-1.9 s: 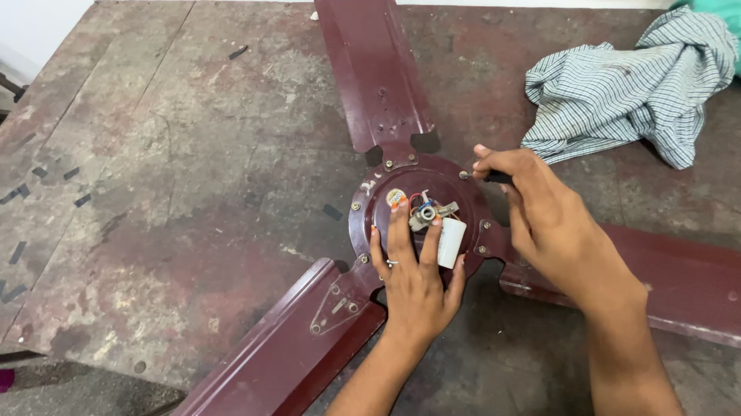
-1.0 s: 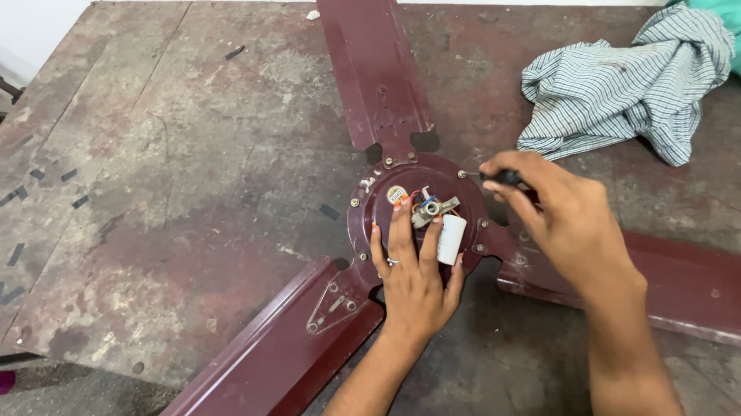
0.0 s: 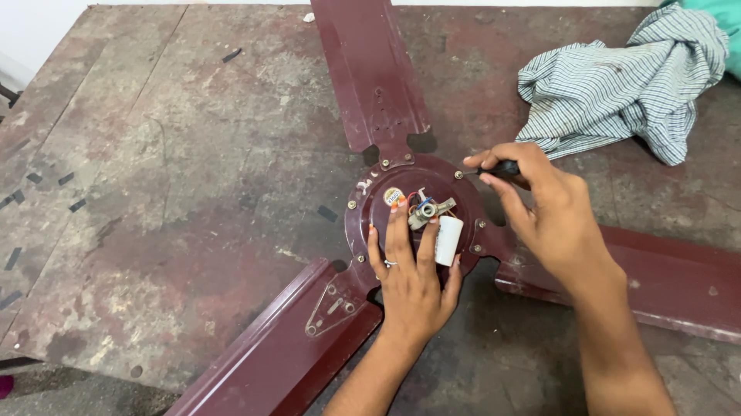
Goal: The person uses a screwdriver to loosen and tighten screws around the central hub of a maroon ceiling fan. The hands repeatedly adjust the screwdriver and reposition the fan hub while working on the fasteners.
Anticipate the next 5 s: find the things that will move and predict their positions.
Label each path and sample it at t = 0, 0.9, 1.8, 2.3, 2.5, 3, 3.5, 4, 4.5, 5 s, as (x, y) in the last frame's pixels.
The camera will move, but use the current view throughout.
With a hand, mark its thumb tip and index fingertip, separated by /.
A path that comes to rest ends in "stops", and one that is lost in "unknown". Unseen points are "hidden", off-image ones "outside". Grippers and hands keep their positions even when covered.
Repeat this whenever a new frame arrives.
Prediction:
black-handled screwdriver: (498, 170) (520, 165) (564, 155) (580, 165) (575, 175) (522, 146) (507, 153) (498, 159) stops
right hand: (490, 178)/(489, 156) (508, 171)/(526, 143) (525, 199)/(499, 170) (563, 191)/(553, 162) (563, 183)/(560, 165) (530, 146)/(546, 113) (515, 157)/(521, 123) (507, 164)/(507, 131) (520, 168)/(500, 141) (506, 167)/(499, 127)

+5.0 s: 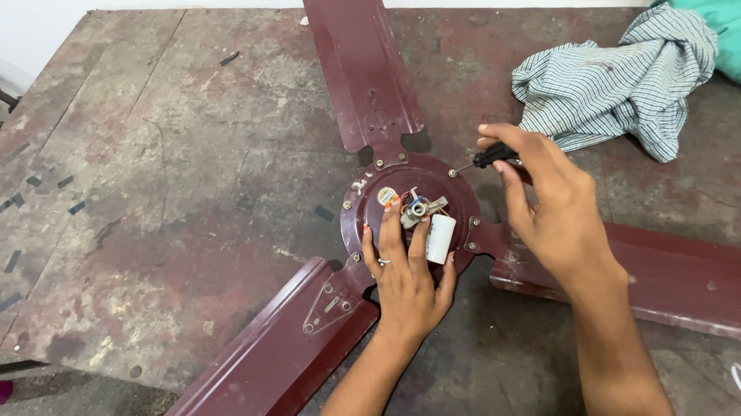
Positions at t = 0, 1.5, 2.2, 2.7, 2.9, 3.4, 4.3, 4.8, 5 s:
black-handled screwdriver: (489, 157) (520, 230) (469, 283) (472, 284) (469, 283) (436, 276) (441, 277) (443, 275) (446, 281)
left hand: (450, 254)/(422, 216) (394, 246)/(408, 224) (403, 247)/(416, 232) stops
right hand: (499, 165)/(490, 125) (542, 241)/(538, 200) (478, 300)/(457, 271) (481, 303)/(459, 273) (475, 302)/(456, 270) (439, 295)/(427, 262) (439, 298)/(417, 265) (453, 296)/(441, 262) (453, 303)/(436, 271)

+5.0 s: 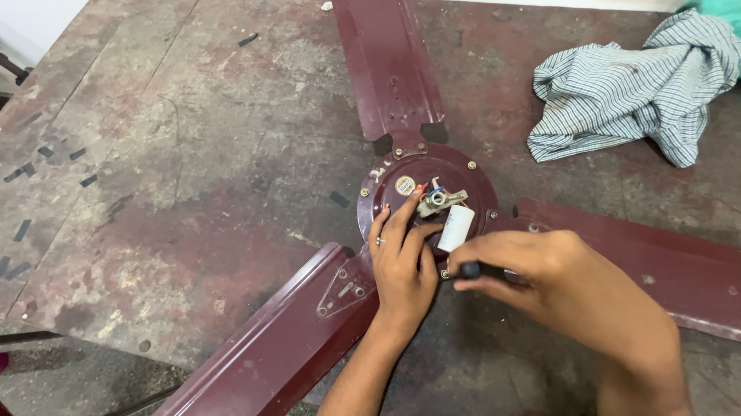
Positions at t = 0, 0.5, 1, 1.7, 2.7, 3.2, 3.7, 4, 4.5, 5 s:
black-handled screwdriver: (468, 270) (473, 266) (485, 233) (355, 147) (366, 150) (368, 150) (368, 151) (363, 159) (368, 161) (368, 169)
left hand: (420, 242)/(434, 225) (421, 242)/(436, 226) (421, 243)/(434, 210) (435, 241)/(437, 210) (439, 244)/(440, 216) (438, 246)/(441, 214) (437, 247)/(441, 216) (437, 246)/(441, 215) (434, 247)/(433, 215) (434, 248)/(431, 214)
right hand: (474, 292)/(459, 260) (468, 290)/(468, 251) (484, 260)/(473, 204) (369, 158)/(334, 120) (372, 161)/(358, 130) (372, 162)/(357, 130) (375, 161)/(358, 134) (365, 173)/(350, 148) (359, 175)/(358, 146) (360, 186)/(360, 158)

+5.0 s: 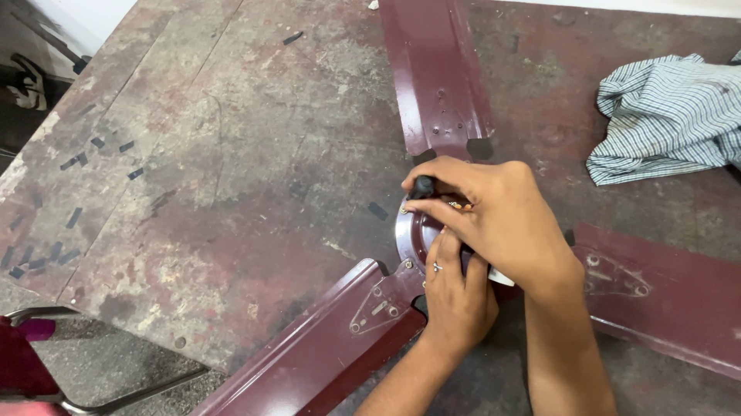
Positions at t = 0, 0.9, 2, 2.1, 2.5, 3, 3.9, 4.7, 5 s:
black-handled screwdriver: (421, 188) (506, 135) (489, 136) (489, 134) (489, 135) (483, 144) (473, 148) (529, 132) (531, 127)
left hand: (480, 269)/(481, 234) (518, 276)/(538, 243) (517, 275)/(529, 255) (519, 277)/(535, 252) (519, 277)/(535, 251) (520, 275)/(534, 253) (523, 269)/(531, 251) (520, 270)/(542, 244) (520, 270)/(542, 245)
right hand: (411, 206)/(412, 176) (509, 143)/(513, 99) (474, 136)/(502, 117) (471, 138)/(499, 119) (469, 138)/(500, 119) (467, 149)/(459, 106) (459, 158)/(462, 133) (528, 138)/(539, 83) (537, 133)/(542, 77)

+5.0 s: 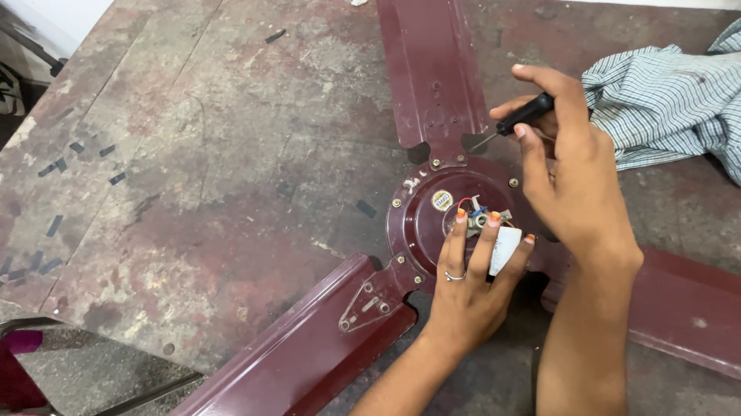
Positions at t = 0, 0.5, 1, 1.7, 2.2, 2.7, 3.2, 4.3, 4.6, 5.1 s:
black-handled screwdriver: (515, 120) (512, 124) (505, 126) (510, 127) (507, 128) (502, 133) (424, 230) (409, 231) (410, 231) (400, 239)
left hand: (508, 263)/(529, 237) (507, 263)/(529, 238) (506, 263)/(529, 239) (506, 264)/(529, 239) (507, 262)/(527, 239) (510, 262)/(525, 236) (513, 285)/(523, 253) (516, 281)/(524, 256) (516, 280)/(526, 254) (512, 283)/(520, 247)
right hand: (521, 126)/(524, 70) (518, 131)/(520, 74) (510, 132)/(508, 86) (519, 133)/(511, 91) (515, 133)/(508, 94) (506, 136)/(500, 96) (430, 255)/(408, 225) (402, 263)/(407, 216) (403, 267)/(401, 221) (408, 261)/(402, 237)

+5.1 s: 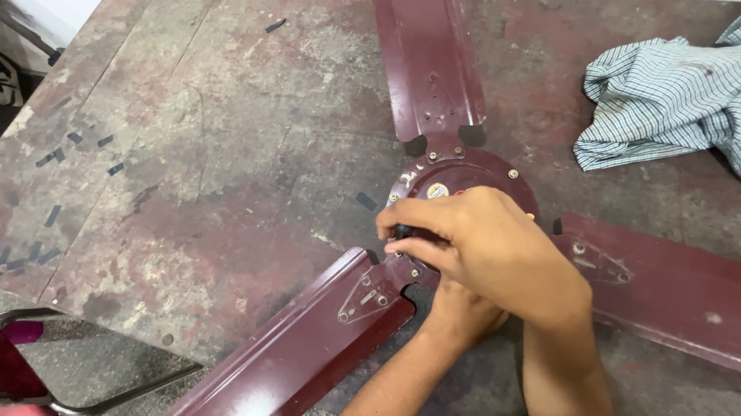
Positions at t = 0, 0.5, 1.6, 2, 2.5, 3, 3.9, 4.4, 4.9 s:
black-handled screwdriver: (402, 232) (405, 231) (398, 246) (393, 245) (428, 246) (428, 242) (420, 243) (425, 238) hidden
left hand: (514, 278)/(522, 242) (518, 276)/(521, 239) (523, 277)/(524, 230) (523, 280)/(528, 241) (521, 280)/(532, 251) (521, 278)/(524, 245) (517, 283)/(524, 252) (518, 282)/(522, 254) (528, 285)/(535, 241)
right hand: (410, 255)/(404, 231) (401, 251)/(388, 217) (397, 264)/(393, 238) (387, 266)/(380, 235) (419, 268)/(407, 232) (410, 271)/(418, 232) (400, 270)/(418, 231) (407, 262)/(422, 226) (395, 271)/(371, 244)

